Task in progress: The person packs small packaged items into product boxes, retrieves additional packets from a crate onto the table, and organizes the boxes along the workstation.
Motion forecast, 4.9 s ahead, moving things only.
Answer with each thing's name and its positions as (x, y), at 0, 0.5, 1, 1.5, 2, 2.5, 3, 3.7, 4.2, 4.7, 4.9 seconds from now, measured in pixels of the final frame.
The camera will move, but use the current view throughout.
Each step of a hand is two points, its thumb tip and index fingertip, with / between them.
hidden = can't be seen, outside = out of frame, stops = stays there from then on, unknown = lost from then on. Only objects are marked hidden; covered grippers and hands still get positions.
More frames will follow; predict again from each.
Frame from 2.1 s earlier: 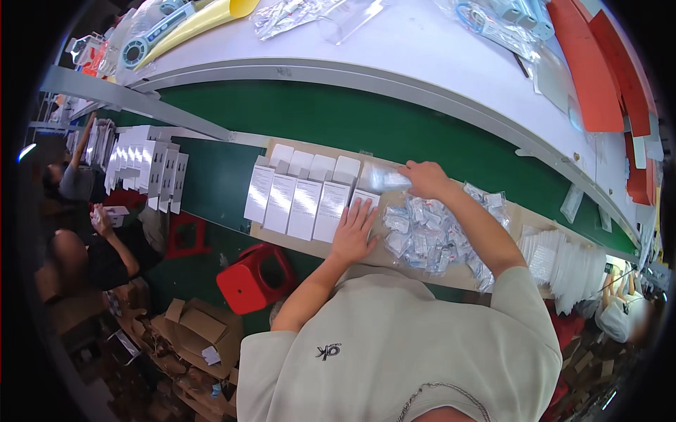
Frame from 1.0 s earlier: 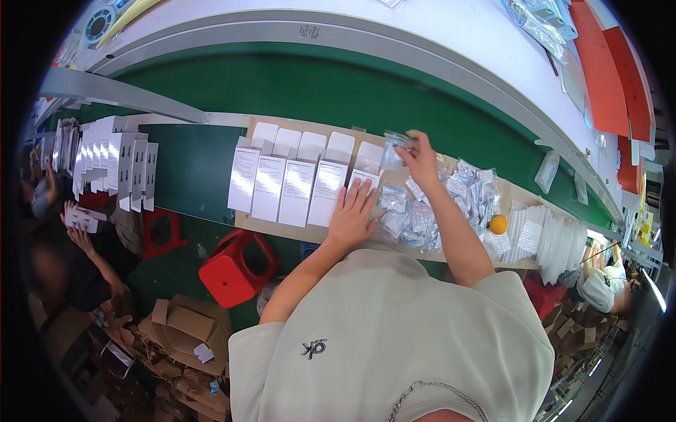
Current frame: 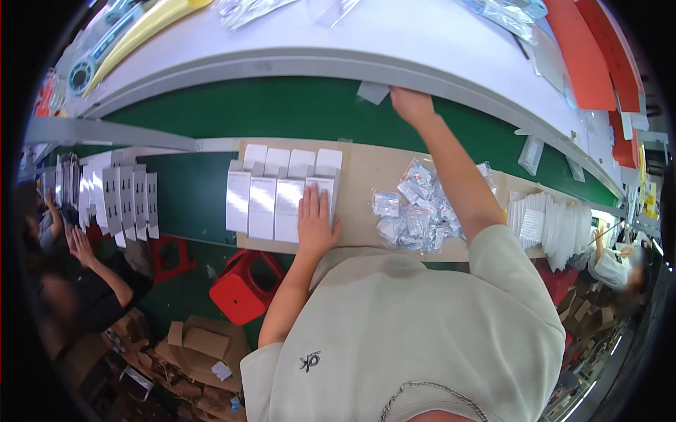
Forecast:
white product box: (374, 93) hidden hidden hidden (273, 91) stops
white product box: (321, 190) (321, 190) (321, 190) (321, 190) (323, 192) (326, 194) (325, 196) (388, 104) hidden hidden hidden
bubble-wrapped blue item: (530, 154) (483, 152) (417, 153) (336, 159) hidden hidden hidden hidden hidden hidden hidden
small accessory packet: hidden hidden hidden hidden hidden (354, 168) (330, 170) hidden hidden hidden hidden
right hand: (392, 84)/(390, 76) (492, 148)/(503, 152) (478, 143)/(482, 134) (360, 170)/(355, 154) (348, 176)/(334, 170) (360, 163)/(364, 158) (333, 169)/(328, 161) (390, 83)/(391, 81) (448, 120)/(450, 107) (515, 176)/(512, 165) (506, 170)/(504, 159)

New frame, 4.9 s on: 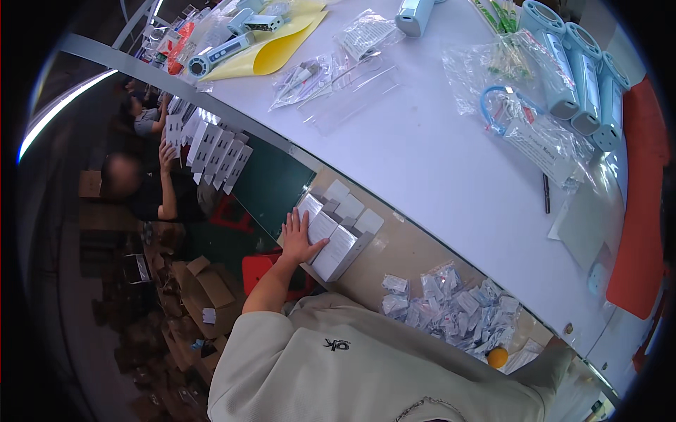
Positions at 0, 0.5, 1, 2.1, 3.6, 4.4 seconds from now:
white product box: (338, 249) (338, 249) (357, 245) (354, 245) (371, 260) (367, 274)
bubble-wrapped blue item: hidden (464, 254) (391, 208) hidden hidden hidden
small accessory packet: (396, 284) (396, 284) (396, 284) (390, 282) (359, 258) (365, 274)
right hand: (550, 319)/(555, 308) (472, 236)/(483, 232) (388, 202)/(413, 186) (403, 282)/(399, 271) (373, 262)/(378, 256) (368, 286)/(374, 274)

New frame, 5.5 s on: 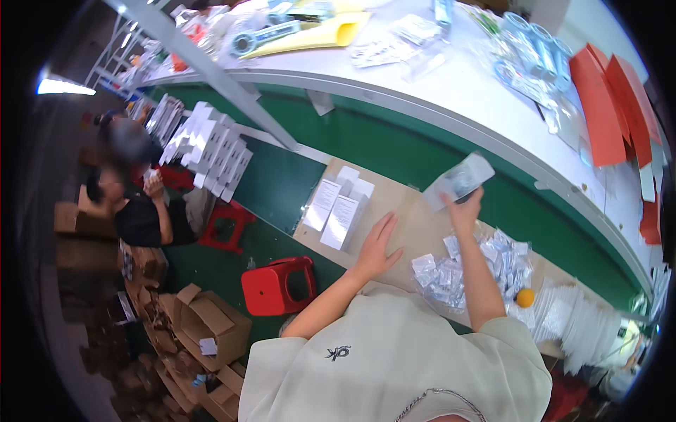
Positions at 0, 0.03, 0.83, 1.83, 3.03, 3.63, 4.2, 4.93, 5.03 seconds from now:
white product box: (457, 181) (463, 177) (316, 113) stops
white product box: hidden hidden hidden (204, 150) (367, 229) (359, 224) (364, 227) stops
white product box: hidden hidden hidden (217, 161) (396, 241) (381, 244) (388, 240) stops
left hand: (401, 248)/(394, 217) (395, 253)/(389, 224) (333, 219)/(320, 204) (210, 170)/(192, 155) (372, 215)/(393, 215) (329, 235)/(315, 201) stops
right hand: (437, 198)/(462, 184) (446, 190)/(472, 177) (367, 240)/(385, 230) (367, 233)/(385, 215) (403, 244)/(417, 237) (384, 247)/(403, 245) (402, 237)/(413, 238) (395, 238)/(405, 243) (392, 241)/(402, 244)

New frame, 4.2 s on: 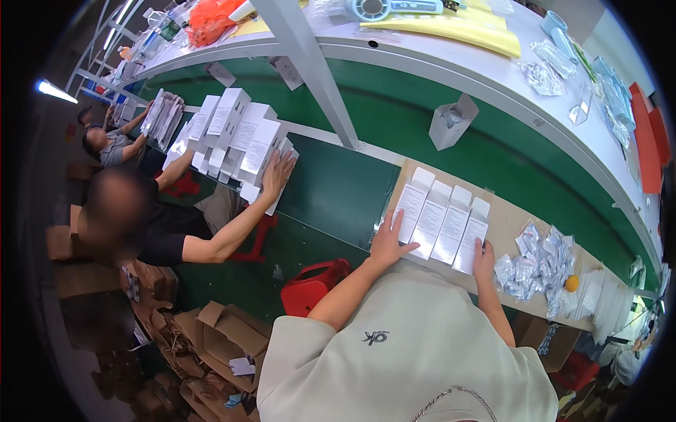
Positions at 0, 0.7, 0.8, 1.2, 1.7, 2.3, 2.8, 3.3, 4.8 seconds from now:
stack of white boxes: (241, 142) (241, 142) (241, 142) (241, 142) (241, 142) (292, 182) (313, 187) (333, 188) (331, 186)
left hand: (416, 247)/(398, 212) (412, 246)/(396, 210) (412, 248)/(396, 213) (413, 241)/(396, 209) (299, 254)/(304, 251) (266, 217)/(278, 197) (280, 217)/(298, 207) (307, 226)/(326, 208) (419, 245)/(399, 229)
right hand: (476, 241)/(481, 240) (472, 243)/(475, 246) (469, 247)/(473, 247) (465, 264)/(475, 250) (476, 268)/(485, 247) (473, 265)/(487, 254) (468, 275)/(481, 270) (441, 208)/(453, 193) (398, 174)/(401, 170)

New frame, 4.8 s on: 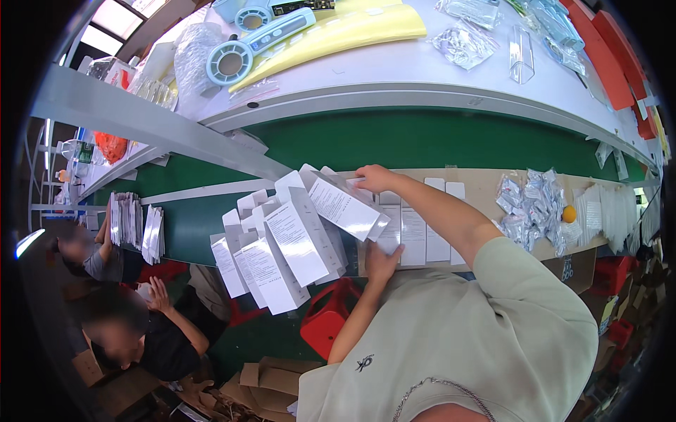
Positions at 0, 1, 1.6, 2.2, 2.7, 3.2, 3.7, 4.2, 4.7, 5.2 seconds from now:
bubble-wrapped blue item: (603, 154) (603, 154) (603, 154) (603, 154) (603, 154) (603, 154) (603, 154) (603, 154) (603, 154) (566, 163)
left hand: (402, 247)/(377, 238) (369, 253)/(363, 253) (201, 293)/(206, 283) (232, 248)/(248, 244) (240, 242)/(258, 235) (232, 262)/(242, 244) (262, 281)/(268, 257) (304, 290)/(310, 291) (407, 290)/(402, 295) (471, 247)/(461, 226)
right hand: (354, 188)/(356, 181) (367, 229)/(371, 224) (342, 215)/(351, 196) (355, 233)/(366, 229) (364, 239)/(371, 236) (371, 240)/(372, 234) (389, 244)/(390, 232) (452, 252)/(446, 255) (534, 179)/(530, 184) (527, 157)/(530, 150)

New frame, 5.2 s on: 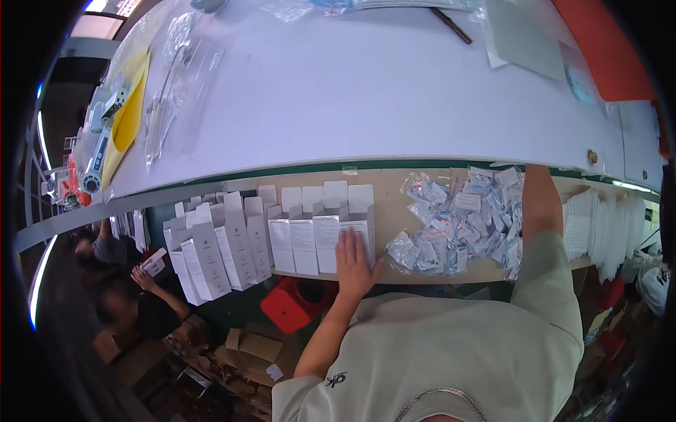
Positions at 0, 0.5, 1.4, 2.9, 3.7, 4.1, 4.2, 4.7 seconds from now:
white product box: (328, 239) (328, 239) (328, 239) (328, 239) (339, 224) stops
bubble-wrapped blue item: (465, 180) (357, 211) hidden hidden hidden hidden hidden hidden
bubble-wrapped blue item: (593, 182) (593, 182) (593, 182) (593, 182) (451, 158) (422, 145) (359, 171) (333, 224)
left hand: (374, 259)/(359, 236) (379, 258)/(368, 230) (380, 257)/(368, 230) (353, 254)/(337, 234) (354, 251)/(348, 235) stops
right hand: (497, 142)/(505, 132) (402, 208)/(401, 193) (418, 191)/(419, 176) (398, 84)/(401, 64) (456, 125)/(477, 115) (439, 138)/(454, 118) (414, 163)/(418, 140) (383, 177)/(362, 176)

